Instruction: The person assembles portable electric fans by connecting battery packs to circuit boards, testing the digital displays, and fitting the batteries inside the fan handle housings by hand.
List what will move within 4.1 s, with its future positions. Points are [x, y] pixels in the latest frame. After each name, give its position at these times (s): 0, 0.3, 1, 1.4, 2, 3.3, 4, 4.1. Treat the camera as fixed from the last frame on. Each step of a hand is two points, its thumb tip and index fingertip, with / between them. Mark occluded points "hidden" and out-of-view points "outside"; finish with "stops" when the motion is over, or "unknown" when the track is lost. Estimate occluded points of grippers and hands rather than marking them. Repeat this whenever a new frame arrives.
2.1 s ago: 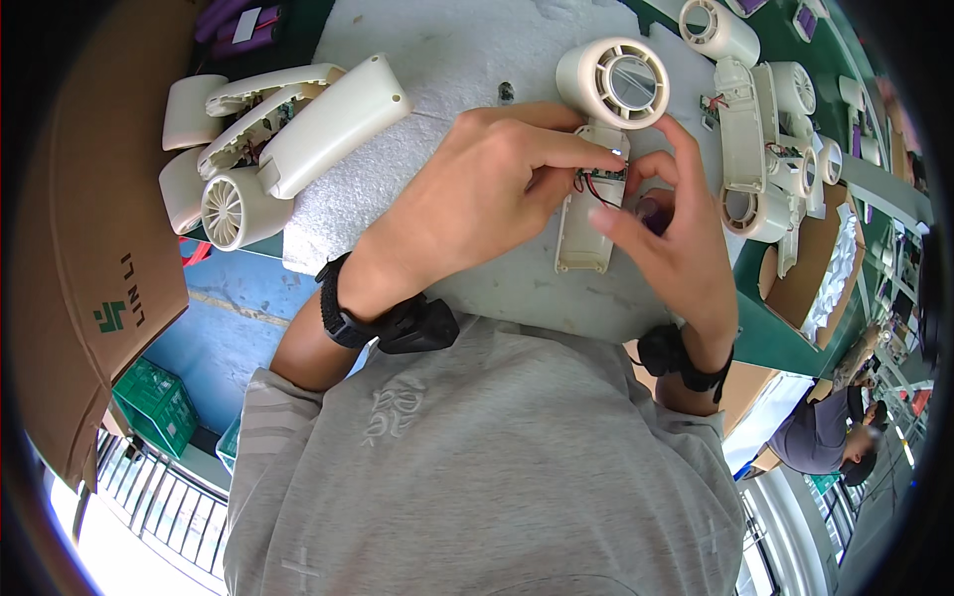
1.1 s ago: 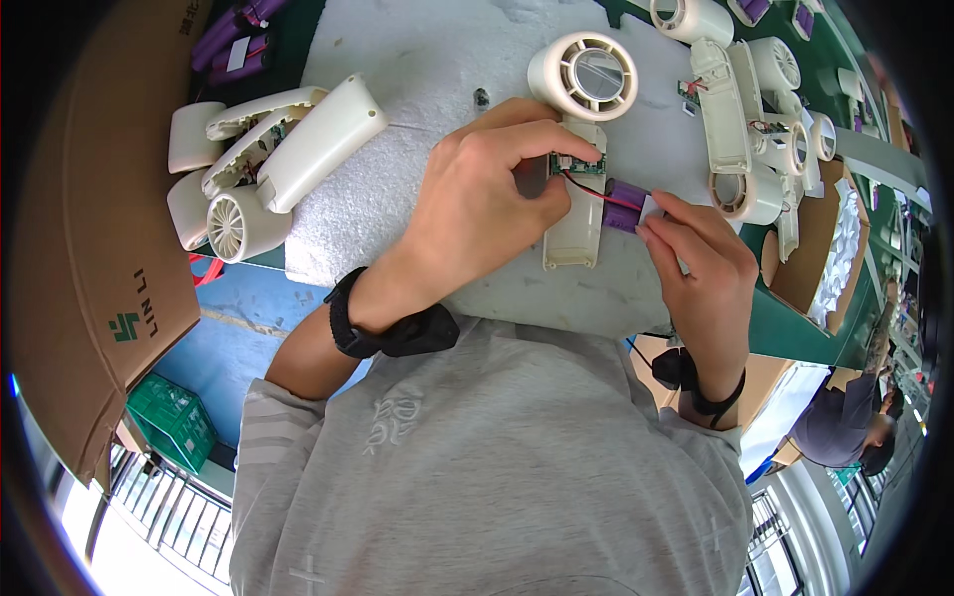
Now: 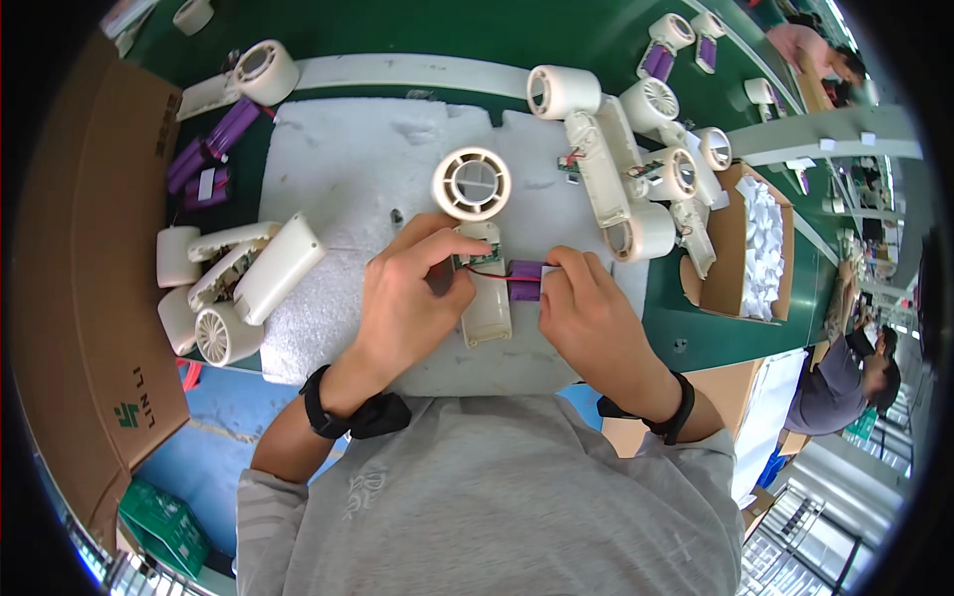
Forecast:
purple battery pack: [531, 280] [529, 277] [534, 278] [529, 327] [520, 338] [490, 310] stops
left hand: [455, 275]/[477, 249] [454, 273]/[475, 250] [454, 278]/[474, 251] [456, 277]/[478, 240] [468, 279]/[483, 243] [470, 271]/[483, 244] [475, 303]/[485, 246] [475, 303]/[484, 245]
right hand: [552, 298]/[551, 289] [566, 290]/[562, 278] [550, 292]/[548, 240] [537, 346]/[498, 269] [528, 374]/[499, 287] [498, 349]/[490, 297] [498, 346]/[526, 329] [498, 346]/[525, 328]

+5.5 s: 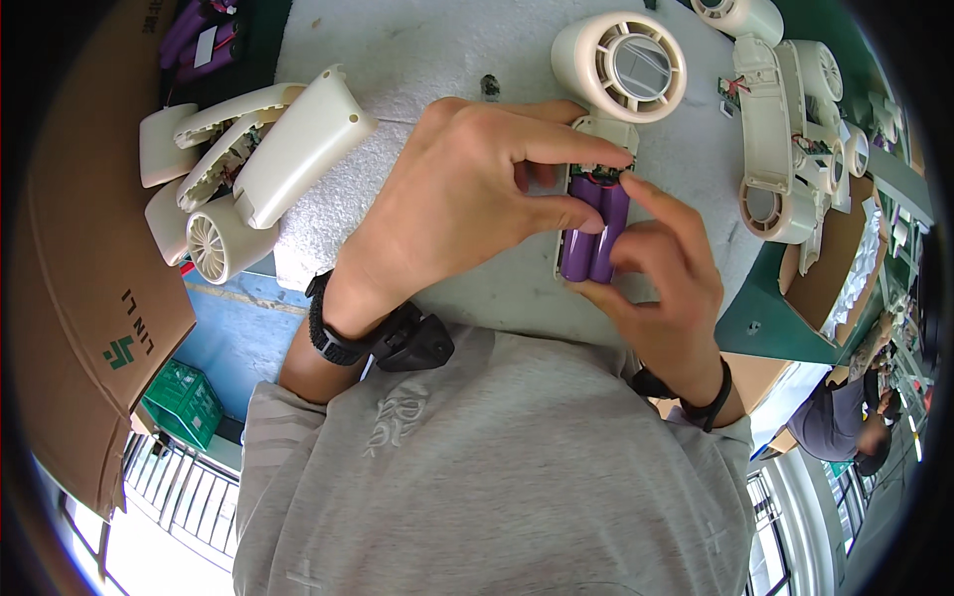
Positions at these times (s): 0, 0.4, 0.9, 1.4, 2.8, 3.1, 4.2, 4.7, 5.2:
left hand: [575, 229]/[611, 160] [580, 230]/[614, 167] [584, 223]/[610, 160] [574, 229]/[609, 157] [579, 200]/[612, 114] [593, 204]/[616, 132] [567, 173]/[623, 114] [586, 176]/[606, 156] [595, 194]/[590, 161]
right hand: [582, 278]/[618, 251] [588, 289]/[618, 208] [598, 262]/[620, 200] [600, 198]/[597, 181] unknown

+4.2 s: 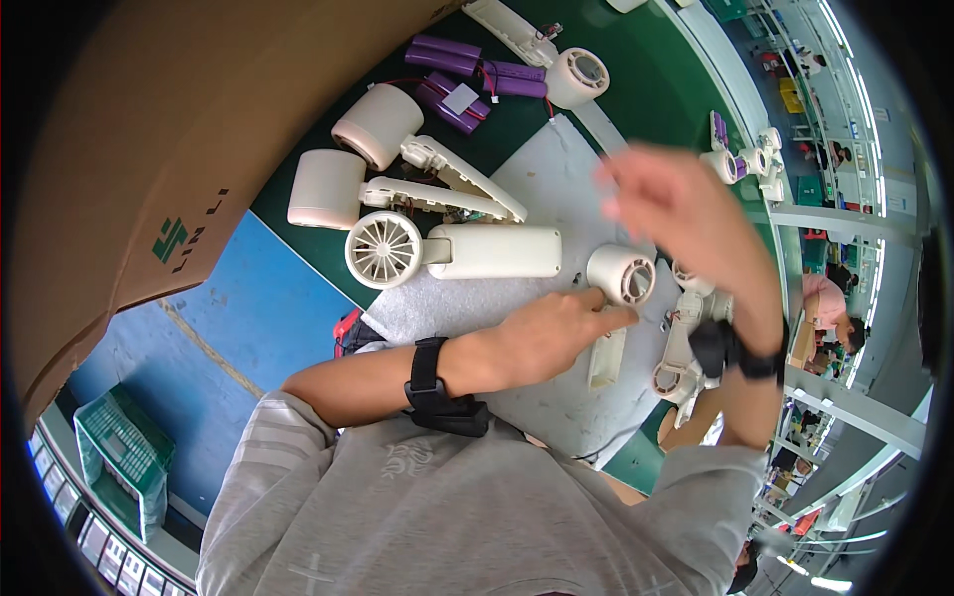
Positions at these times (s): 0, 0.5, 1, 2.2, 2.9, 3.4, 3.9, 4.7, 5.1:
white handheld fan housing: [614, 311] [613, 316] [609, 320] [588, 328] stops
purple battery pack: [443, 55] [445, 54] [651, 51] [619, 373] [618, 371] [610, 373] [611, 373] [644, 376] [632, 375]
left hand: [571, 336]/[616, 314] [581, 341]/[597, 334] [583, 352]/[592, 333] [573, 356]/[597, 326] [567, 352]/[594, 322] [563, 329]/[592, 337] [568, 344]/[596, 338] [583, 350]/[594, 333] [589, 345]/[595, 334]
right hand: [609, 220]/[593, 190] [510, 90]/[489, 81] [794, 71]/[757, 36] [581, 347]/[594, 337] [582, 348]/[592, 340] [579, 353]/[585, 348] [579, 353]/[584, 353] [600, 356]/[603, 340] [592, 349]/[600, 336]

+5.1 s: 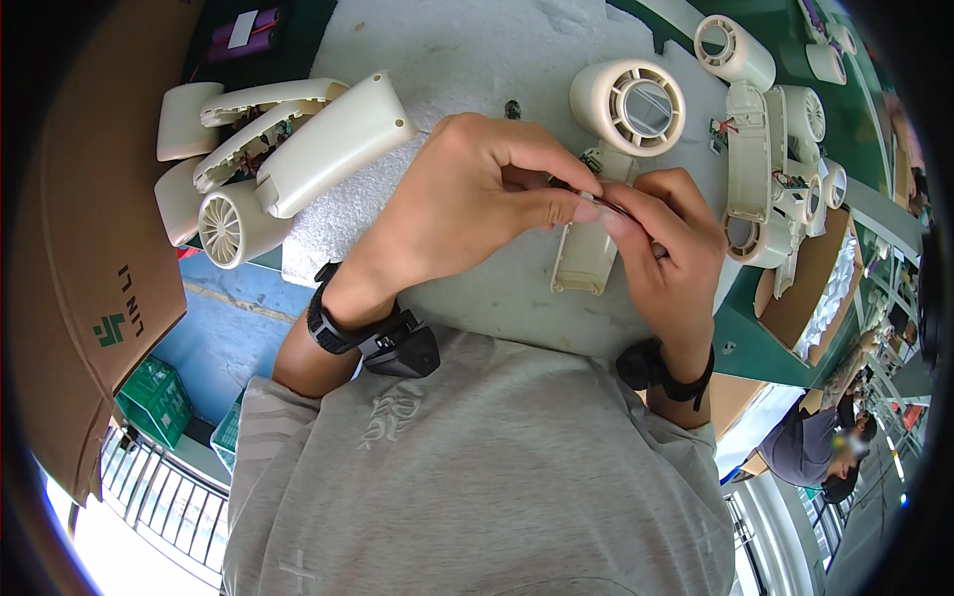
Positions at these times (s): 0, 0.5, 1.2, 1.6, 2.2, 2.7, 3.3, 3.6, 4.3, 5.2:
purple battery pack: [660, 247] [665, 245] [671, 243] [670, 240] [663, 240] [659, 243] [646, 241] stops
small green circuit board: [566, 186] [561, 181] [560, 182] [559, 184] [563, 184] [567, 178] [579, 178] [586, 179] [603, 173] [611, 181]
left hand: [582, 207]/[589, 186] [558, 202]/[589, 191] [563, 204]/[588, 192] [568, 211]/[589, 196] [568, 209]/[589, 194] [557, 209]/[595, 167] [557, 207]/[592, 160] [554, 206]/[607, 162] [555, 190]/[604, 156] [556, 190]/[592, 169]
right hand: [601, 209]/[606, 187] [600, 212]/[599, 194] [605, 209]/[598, 197] [599, 215]/[602, 208] [587, 219]/[596, 198] [591, 220]/[596, 196] [588, 213]/[591, 195] [591, 212]/[594, 196] [590, 197]/[624, 150] [604, 195]/[617, 149]

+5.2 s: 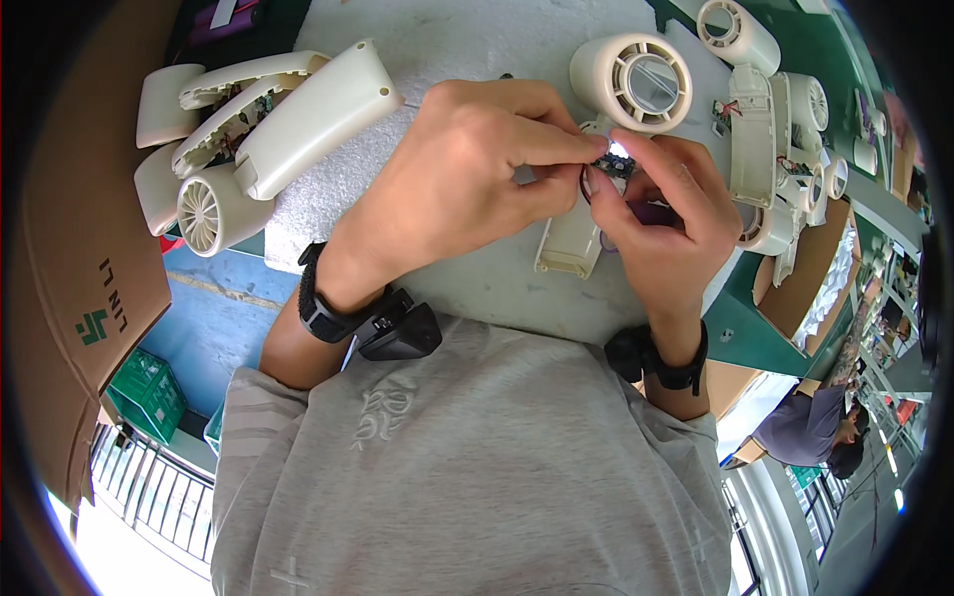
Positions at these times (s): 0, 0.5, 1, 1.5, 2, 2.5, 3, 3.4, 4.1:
white handheld fan housing: [602, 149] [604, 151] [605, 151] [603, 151] [604, 149] [602, 150] [591, 148] [579, 147] [577, 141]
purple battery pack: [644, 221] [644, 238] [648, 230] [652, 229] [643, 235] [655, 246] [646, 227] [635, 215] [640, 218]
small green circuit board: [611, 161] [602, 165] [600, 167] [594, 167] [604, 169] [598, 165] [584, 170] [577, 160] [574, 159]
left hand: [554, 170]/[593, 147] [566, 187]/[606, 142] [571, 189]/[598, 144] [569, 189]/[598, 143] [562, 173]/[610, 162] [560, 188]/[610, 165] [551, 183]/[595, 162] [535, 174]/[583, 153] [535, 168]/[585, 145]
right hand: [603, 177]/[618, 128] [609, 178]/[620, 150] [611, 183]/[617, 156] [611, 180]/[614, 150] [615, 193]/[636, 160] [649, 259]/[655, 214] [651, 240]/[665, 229] [627, 247]/[640, 245] [631, 238]/[639, 232]

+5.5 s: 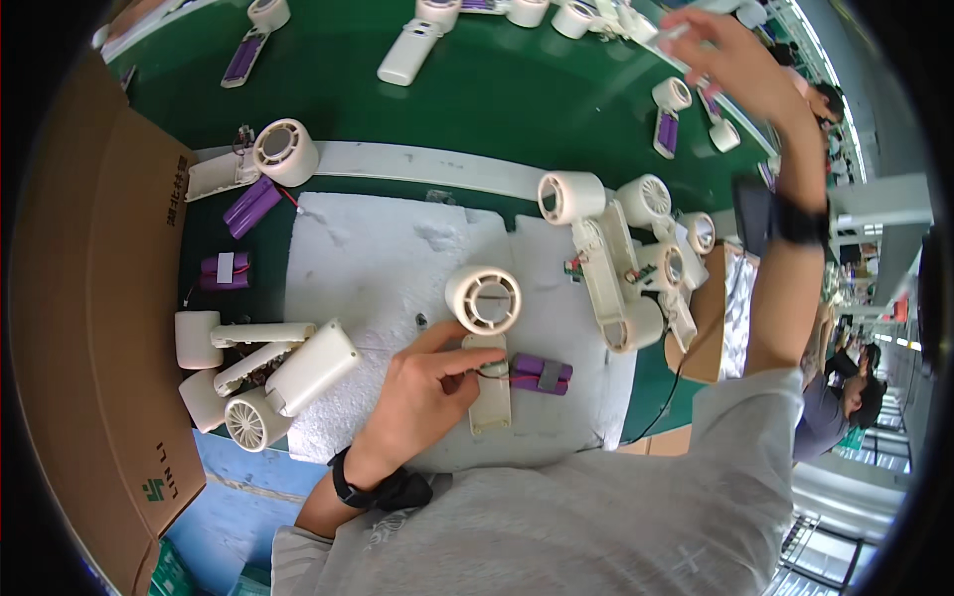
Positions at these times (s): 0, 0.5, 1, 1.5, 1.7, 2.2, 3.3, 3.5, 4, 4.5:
purple battery pack: [541, 374] [541, 374] [541, 374] [541, 374] [541, 374] [537, 368] [561, 391] [569, 367] [510, 426] [502, 414]
white handheld fan housing: hidden [576, 35] [320, 263] [233, 239] [215, 283] stops
left hand: [460, 380]/[491, 353] [470, 383]/[502, 354] [477, 365]/[511, 340] [480, 362]/[511, 339] [480, 365]/[512, 341] [471, 363]/[505, 337] [477, 373]/[497, 341] [482, 372]/[499, 343] [481, 371]/[498, 348] [478, 370]/[496, 350]
right hand: [659, 74]/[657, 57] [570, 43]/[565, 18] [335, 264]/[300, 203] [170, 240]/[205, 186] [211, 240]/[233, 173] [540, 389]/[526, 337] [582, 435]/[529, 332] [610, 405]/[530, 318] [516, 470]/[486, 399] [501, 442]/[496, 400]

